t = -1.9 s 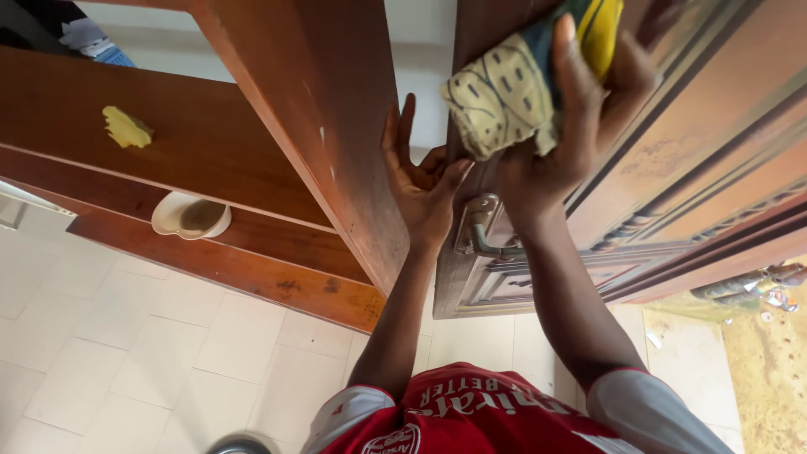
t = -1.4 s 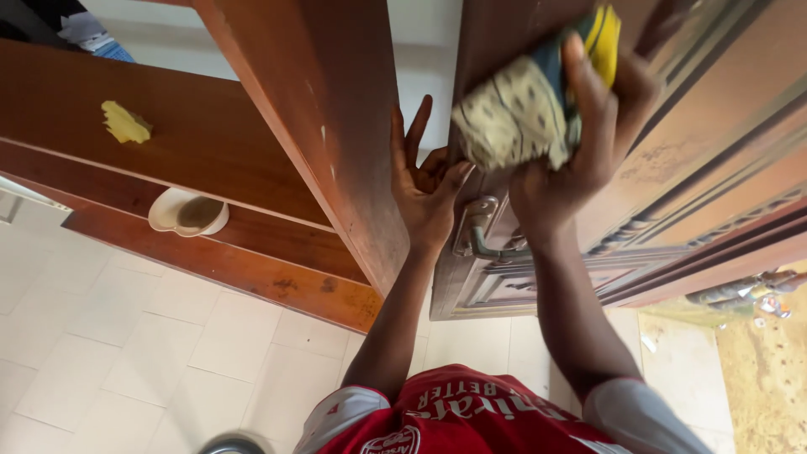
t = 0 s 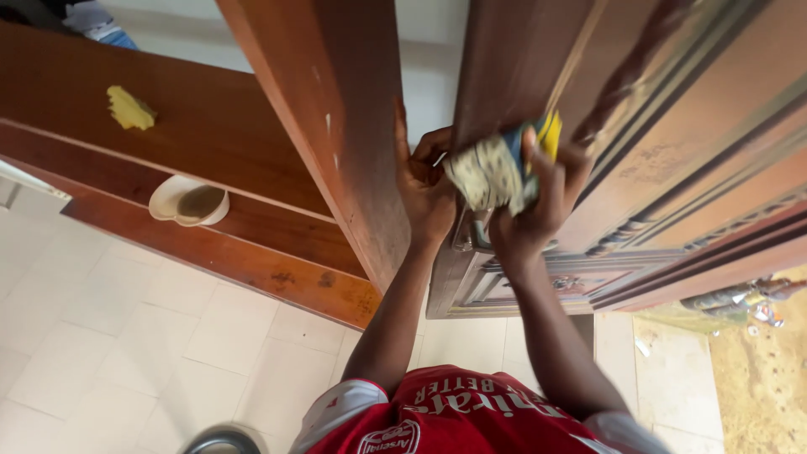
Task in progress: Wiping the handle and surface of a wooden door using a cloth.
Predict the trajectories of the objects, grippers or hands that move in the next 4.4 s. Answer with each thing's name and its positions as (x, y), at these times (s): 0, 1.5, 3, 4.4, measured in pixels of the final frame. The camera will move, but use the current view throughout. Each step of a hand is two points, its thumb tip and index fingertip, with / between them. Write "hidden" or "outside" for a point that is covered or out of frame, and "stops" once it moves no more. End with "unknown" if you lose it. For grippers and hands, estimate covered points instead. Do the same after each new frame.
patterned cream, blue and yellow cloth: (502, 168) (551, 127) (505, 184) (509, 168)
left hand: (468, 156)/(399, 108) (458, 155)/(446, 118) (468, 153)/(401, 98) (466, 150)/(404, 100)
right hand: (502, 170)/(529, 138) (521, 115)/(579, 85) (510, 195)/(527, 154) (494, 166)/(541, 132)

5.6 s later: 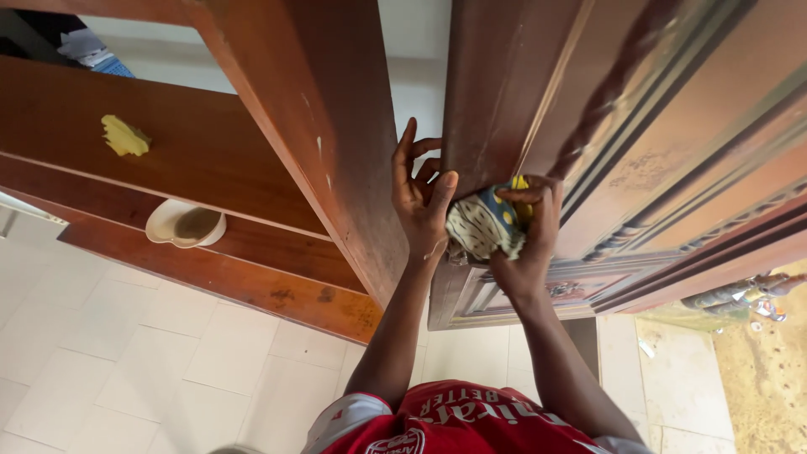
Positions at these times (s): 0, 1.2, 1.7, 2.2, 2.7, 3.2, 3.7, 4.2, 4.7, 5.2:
patterned cream, blue and yellow cloth: (488, 222) (491, 183) (494, 176) (494, 172) (493, 175) (498, 172) (493, 181) (506, 187) (495, 203) (491, 193)
carved wooden door with metal handle: (620, 174) (613, 174) (612, 179) (608, 186) (600, 187) (593, 185) (593, 190) (596, 187) (589, 178) (597, 188)
left hand: (453, 171)/(410, 125) (448, 172)/(411, 127) (435, 171)/(406, 129) (379, 170)/(384, 124) (412, 187)/(363, 141) (417, 203)/(366, 155) (399, 208)/(403, 208) (420, 207)/(371, 154) (402, 192)/(412, 188) (388, 177)/(421, 132)
right hand: (502, 236)/(504, 198) (501, 203)/(523, 156) (507, 197)/(526, 147) (510, 190)/(528, 142) (506, 200)/(527, 145) (511, 165)/(528, 130) (502, 165)/(527, 135) (514, 174)/(544, 139) (503, 194)/(526, 183) (497, 184)/(521, 171)

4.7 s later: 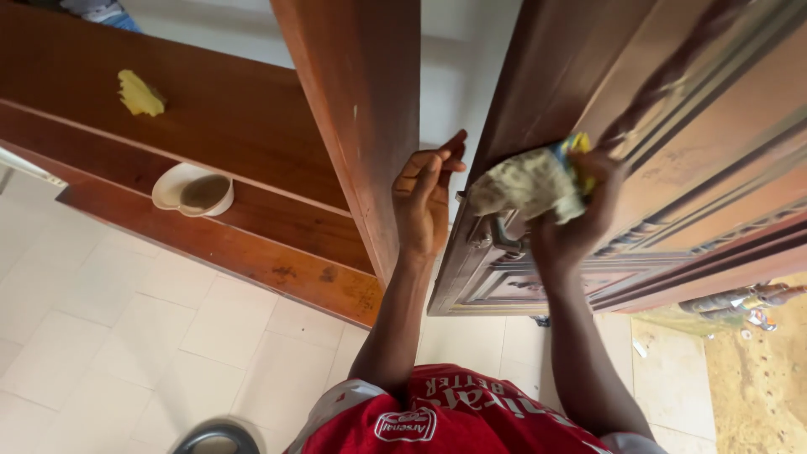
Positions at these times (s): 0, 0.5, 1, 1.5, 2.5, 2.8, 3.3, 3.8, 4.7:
patterned cream, blue and yellow cloth: (532, 182) (532, 171) (533, 175) (560, 139) (562, 92) (562, 90) (556, 116) (556, 103) (527, 94)
carved wooden door with metal handle: (637, 161) (652, 168) (657, 166) (670, 164) (657, 174) (662, 172) (655, 178) (675, 181) (664, 168)
left hand: (435, 165)/(445, 162) (429, 146)/(463, 104) (423, 157)/(455, 115) (478, 173)/(473, 132) (450, 169)/(475, 134) (454, 167)/(474, 133) (460, 173)/(461, 125) (543, 216)/(525, 142) (541, 144)/(509, 103)
right hand: (541, 173)/(568, 163) (537, 162)/(566, 149) (544, 166)/(565, 149) (565, 136)/(598, 124) (547, 150)/(587, 84) (547, 149)/(589, 77) (537, 165)/(585, 107) (521, 181)/(567, 116) (513, 224)/(519, 219)

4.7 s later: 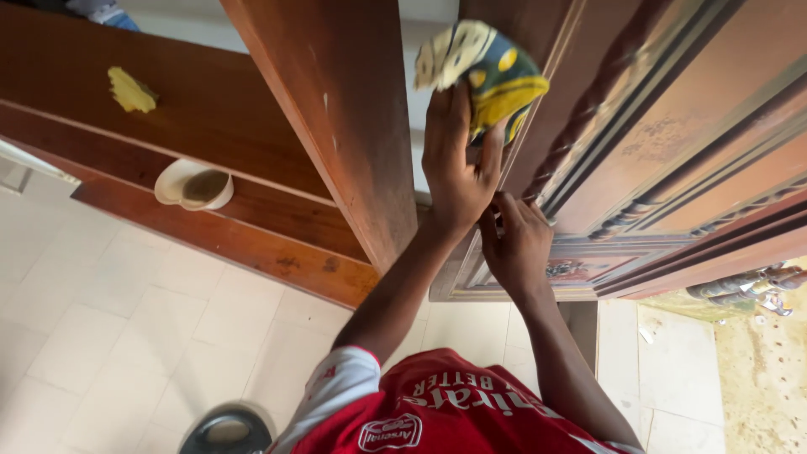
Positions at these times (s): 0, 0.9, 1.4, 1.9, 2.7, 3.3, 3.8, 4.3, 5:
patterned cream, blue and yellow cloth: (482, 73) (519, 29) (492, 61) (484, 97) (506, 126) (510, 133) (535, 31) (522, 100) (504, 158)
carved wooden door with metal handle: (628, 145) (617, 141) (623, 138) (608, 139) (622, 143) (623, 142) (624, 149) (625, 143) (623, 135)
left hand: (500, 124)/(463, 83) (537, 34)/outside (510, 116)/(490, 77) (467, 173)/(426, 116) (444, 121)/(441, 72) (442, 124)/(441, 79) (439, 126)/(442, 87) (445, 130)/(441, 83) (458, 117)/(443, 76)
right hand: (484, 207)/(490, 202) (469, 198)/(496, 192) (483, 200)/(503, 190) (458, 188)/(457, 142) (480, 168)/(517, 125) (492, 167)/(513, 137) (534, 67)/(573, 15) (516, 143)/(531, 107) (498, 191)/(510, 160)

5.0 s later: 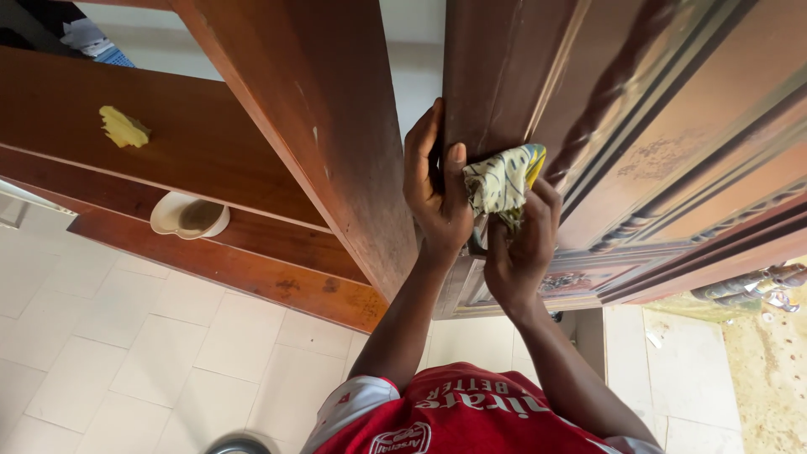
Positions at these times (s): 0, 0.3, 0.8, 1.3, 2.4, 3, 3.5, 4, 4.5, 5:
patterned cream, blue and yellow cloth: (503, 183) (534, 81) (504, 173) (522, 99) (536, 38) (506, 87) (496, 47) (501, 63) (485, 188) (447, 187)
carved wooden door with metal handle: (624, 161) (628, 166) (625, 167) (625, 170) (633, 174) (603, 178) (595, 186) (590, 194) (591, 199) (577, 179)
left hand: (455, 147)/(437, 108) (447, 153)/(438, 112) (439, 154)/(439, 114) (441, 157)/(438, 118) (452, 155)/(437, 118) (445, 152)/(436, 114) (407, 139)/(433, 107) (412, 156)/(435, 119) (426, 164)/(439, 128) (419, 224)/(402, 197)
right hand: (499, 216)/(509, 186) (525, 139)/(549, 97) (496, 204)/(517, 173) (500, 153)/(527, 113) (525, 55)/(587, 5) (480, 135)/(499, 102) (464, 105)/(489, 63) (495, 71)/(505, 22) (466, 208)/(463, 194) (461, 215)/(453, 197)

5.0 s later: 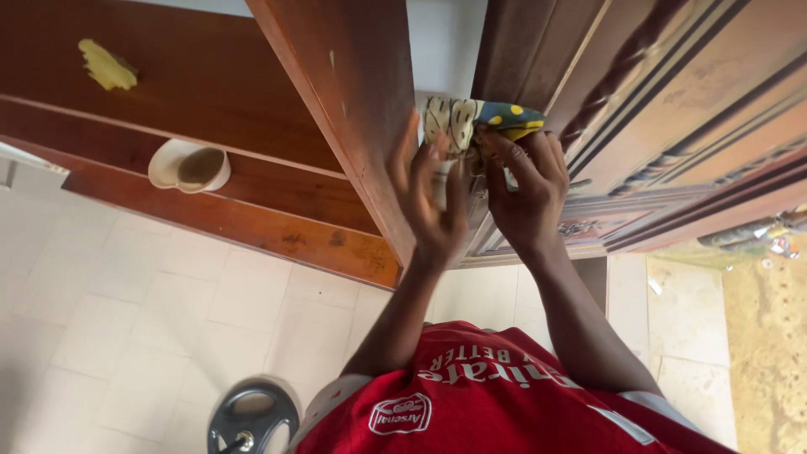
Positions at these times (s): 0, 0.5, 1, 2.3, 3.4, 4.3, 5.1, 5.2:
patterned cream, blue and yellow cloth: (479, 122) (487, 120) (476, 126) (478, 121) (528, 100) (515, 126) (511, 149) (525, 153)
carved wooden door with metal handle: (630, 107) (636, 91) (620, 88) (623, 97) (634, 102) (628, 106) stops
left hand: (454, 162)/(438, 129) (505, 138)/(495, 122) (484, 147)/(481, 132) (481, 141)/(470, 117) (500, 148)/(508, 117) (509, 174)/(506, 166) (517, 198)/(519, 189) (514, 191)/(520, 180)
right hand: (493, 155)/(488, 133) (517, 170)/(519, 166) (522, 165)/(521, 158) (521, 163)/(520, 154) (518, 129)/(544, 93) (528, 124)/(547, 115) (533, 150)/(536, 136) (550, 152)/(544, 127)

